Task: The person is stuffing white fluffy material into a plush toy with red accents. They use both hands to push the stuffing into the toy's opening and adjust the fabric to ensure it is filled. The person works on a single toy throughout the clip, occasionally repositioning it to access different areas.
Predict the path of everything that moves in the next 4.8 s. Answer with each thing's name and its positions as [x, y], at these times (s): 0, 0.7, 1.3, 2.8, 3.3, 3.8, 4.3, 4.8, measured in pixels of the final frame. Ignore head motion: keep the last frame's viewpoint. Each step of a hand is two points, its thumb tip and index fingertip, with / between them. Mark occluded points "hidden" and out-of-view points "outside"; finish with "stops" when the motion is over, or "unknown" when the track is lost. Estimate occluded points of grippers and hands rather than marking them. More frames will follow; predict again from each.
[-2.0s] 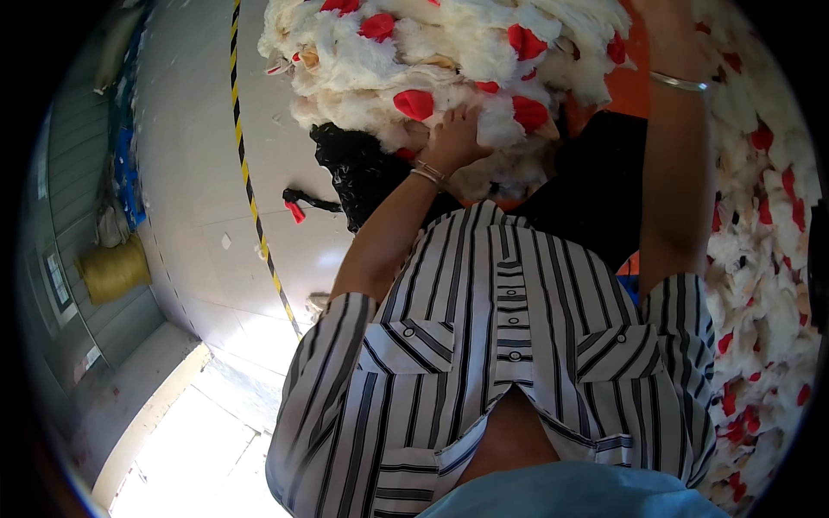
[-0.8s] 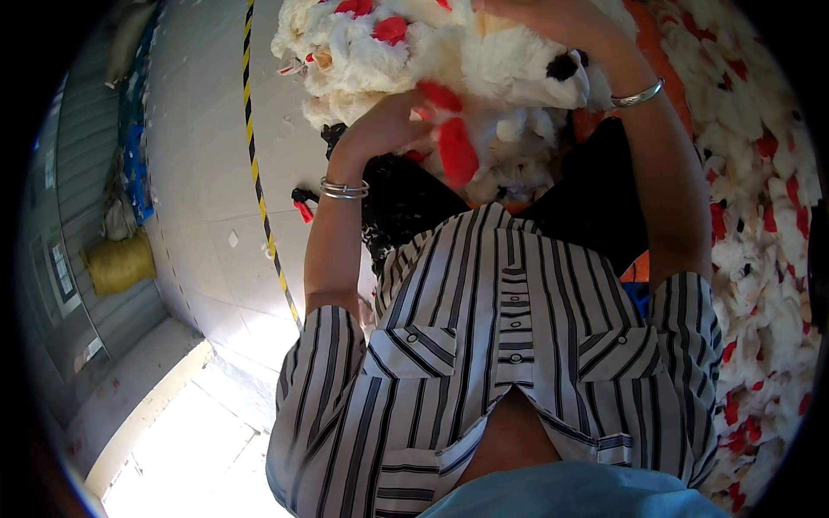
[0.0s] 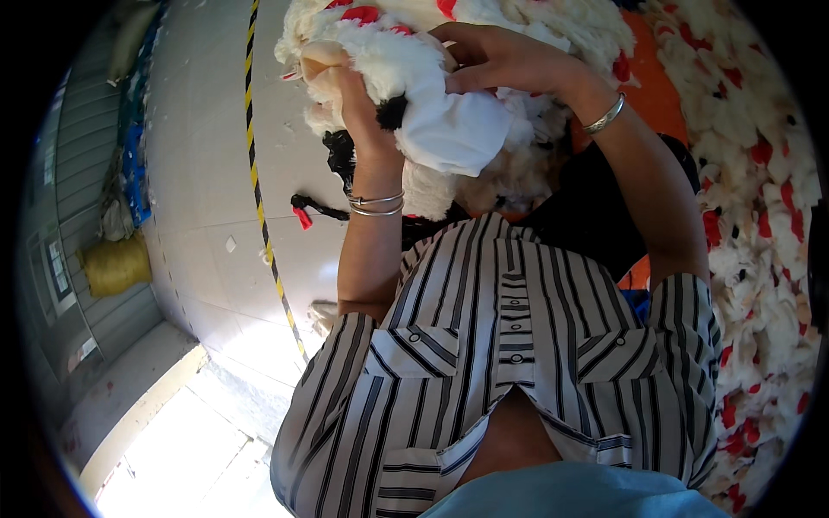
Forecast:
white plush reindeer skin with red paws: [421, 104] [432, 81] [451, 101] [455, 131] [447, 140] [430, 106] [435, 108] [439, 109]
left hand: [345, 64]/[370, 40] [264, 94]/[283, 92] [317, 107]/[319, 135] [419, 92]/[428, 93] [383, 84]/[403, 75] [341, 71]/[372, 49] [377, 71]/[394, 60] [390, 68]/[408, 62]
right hand: [446, 89]/[429, 51] outside outside/[499, 5] [427, 64]/[433, 58] [407, 118]/[432, 99] [464, 30]/[463, 44] [441, 60]/[426, 55] [441, 93]/[434, 96]

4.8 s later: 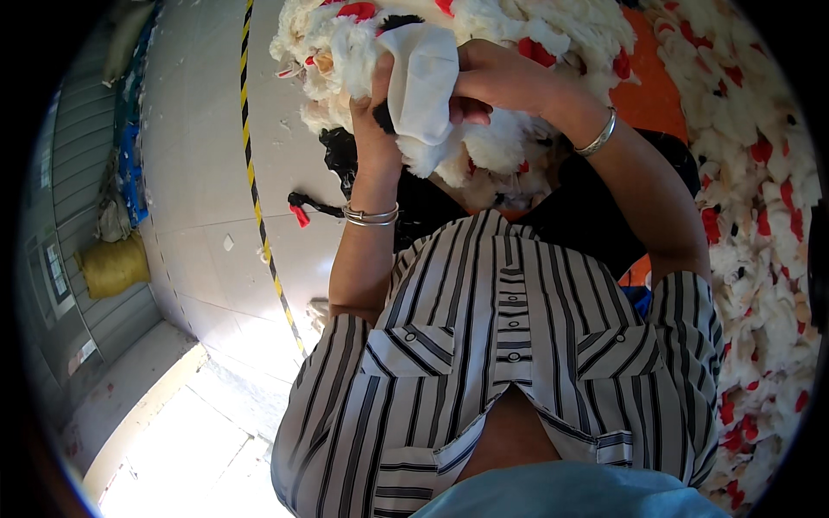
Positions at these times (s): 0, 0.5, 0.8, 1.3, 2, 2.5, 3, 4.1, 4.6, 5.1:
white plush reindeer skin with red paws: [434, 106] [471, 87] [438, 89] [477, 67] [469, 79] [479, 112] [477, 110] [410, 112] [444, 93] [454, 97]
left hand: [384, 66]/[403, 60] [444, 78]/[429, 72] outside [409, 85]/[413, 72] [401, 85]/[404, 56] [491, 87]/[478, 62] [453, 74]/[452, 60] [213, 100]/[234, 106] [411, 54]/[396, 28] [445, 40]/[433, 39]
right hand: [437, 91]/[429, 93] outside [463, 64]/[471, 38] [506, 1]/outside [484, 4]/[467, 16] [465, 76]/[459, 58] [471, 43]/[450, 21] [498, 40]/[492, 27] [486, 11]/[470, 1] outside/[496, 19]

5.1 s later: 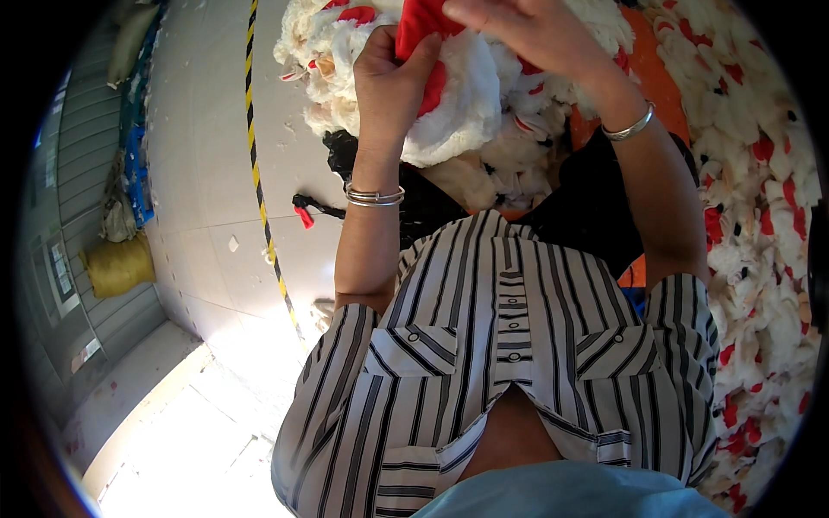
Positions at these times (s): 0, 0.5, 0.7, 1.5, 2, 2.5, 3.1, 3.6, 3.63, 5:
white plush reindeer skin with red paws: [453, 97] [461, 112] [460, 112] [460, 116] [458, 115] [457, 106] [453, 102] [446, 108] [438, 104] [430, 98]
left hand: [445, 40]/[433, 39] [450, 60]/[450, 62] [441, 62]/[441, 65] [432, 60]/[440, 65] [431, 62]/[435, 66] [425, 52]/[433, 51] [425, 58]/[428, 54] [365, 12]/[369, 8] [346, 12]/[351, 8] [275, 46]/[295, 43]
right hand: outside/[495, 18] [452, 46]/[472, 56] [453, 54]/[461, 55] [454, 57]/[454, 54] [448, 56]/[449, 52] [446, 40]/[453, 50] [474, 35]/[469, 33] [421, 53]/[427, 44] [424, 47]/[431, 42] [424, 63]/[425, 48]

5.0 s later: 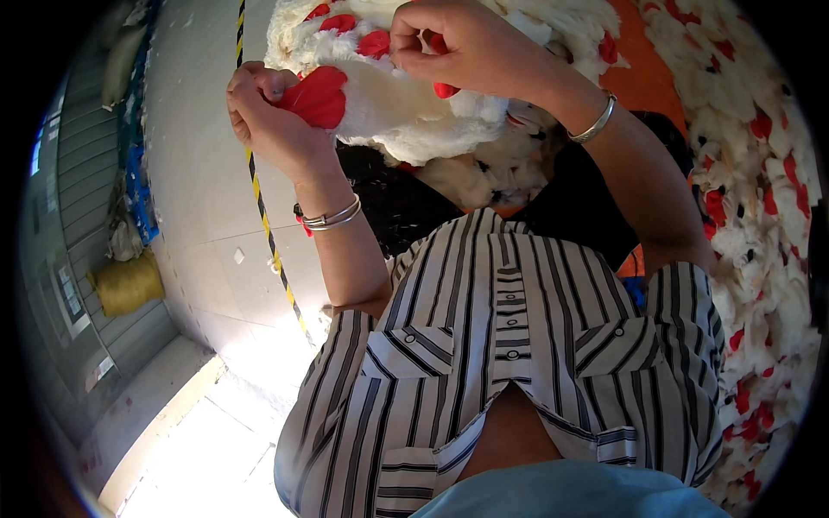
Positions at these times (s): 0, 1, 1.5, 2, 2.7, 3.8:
white plush reindeer skin with red paws: [408, 104] [444, 100] [426, 96] [431, 105] [433, 109] [430, 99]
left hand: [253, 69]/[272, 64] [394, 58]/[394, 53] [331, 63]/[339, 60] [372, 58]/[374, 54] [383, 65]/[382, 55] [344, 62]/[359, 55]
right hand: [398, 70]/[399, 54] [421, 33]/[415, 27] [407, 45]/[422, 44] [396, 72]/[400, 53] [401, 53]/[397, 50] [434, 57]/[447, 44]

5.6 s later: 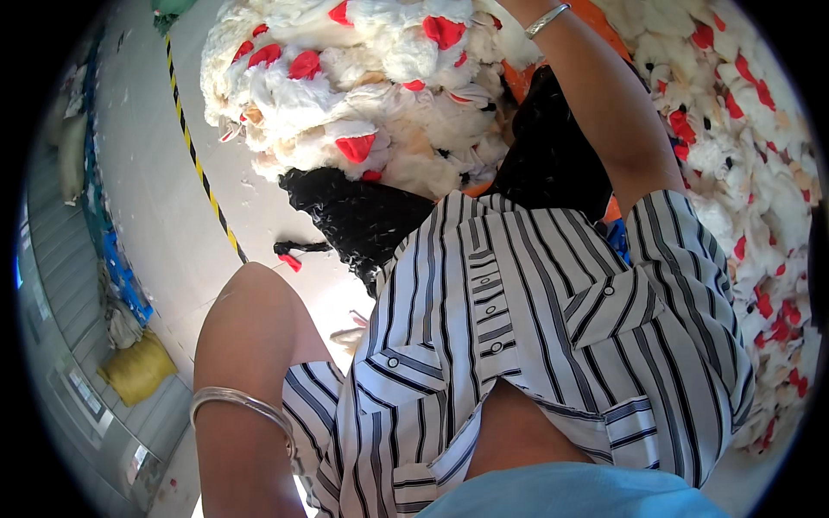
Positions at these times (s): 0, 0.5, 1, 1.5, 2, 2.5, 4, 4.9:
white plush reindeer skin with red paws: hidden hidden hidden hidden hidden hidden [347, 61] [376, 43]
right hand: outside outside outside outside outside outside outside/[349, 17] outside

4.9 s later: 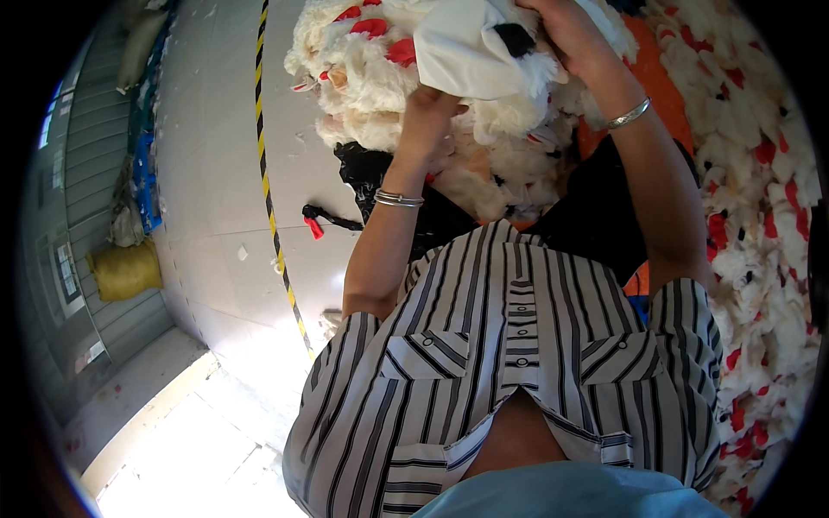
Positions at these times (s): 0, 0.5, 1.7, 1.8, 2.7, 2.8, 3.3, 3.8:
white plush reindeer skin with red paws: [490, 58] [476, 86] [501, 61] [512, 56] [415, 62] [436, 73] [485, 92] [473, 98]
left hand: [457, 84]/[455, 73] [384, 42]/[398, 40] [413, 47]/[423, 53] [411, 47]/[422, 46] [277, 117]/[276, 108] [322, 121]/[326, 120] [447, 94]/[423, 57] [448, 75]/[455, 73]
right hand: outside/[519, 6] [520, 33]/[530, 35] outside outside outside outside [471, 13]/[499, 34] outside

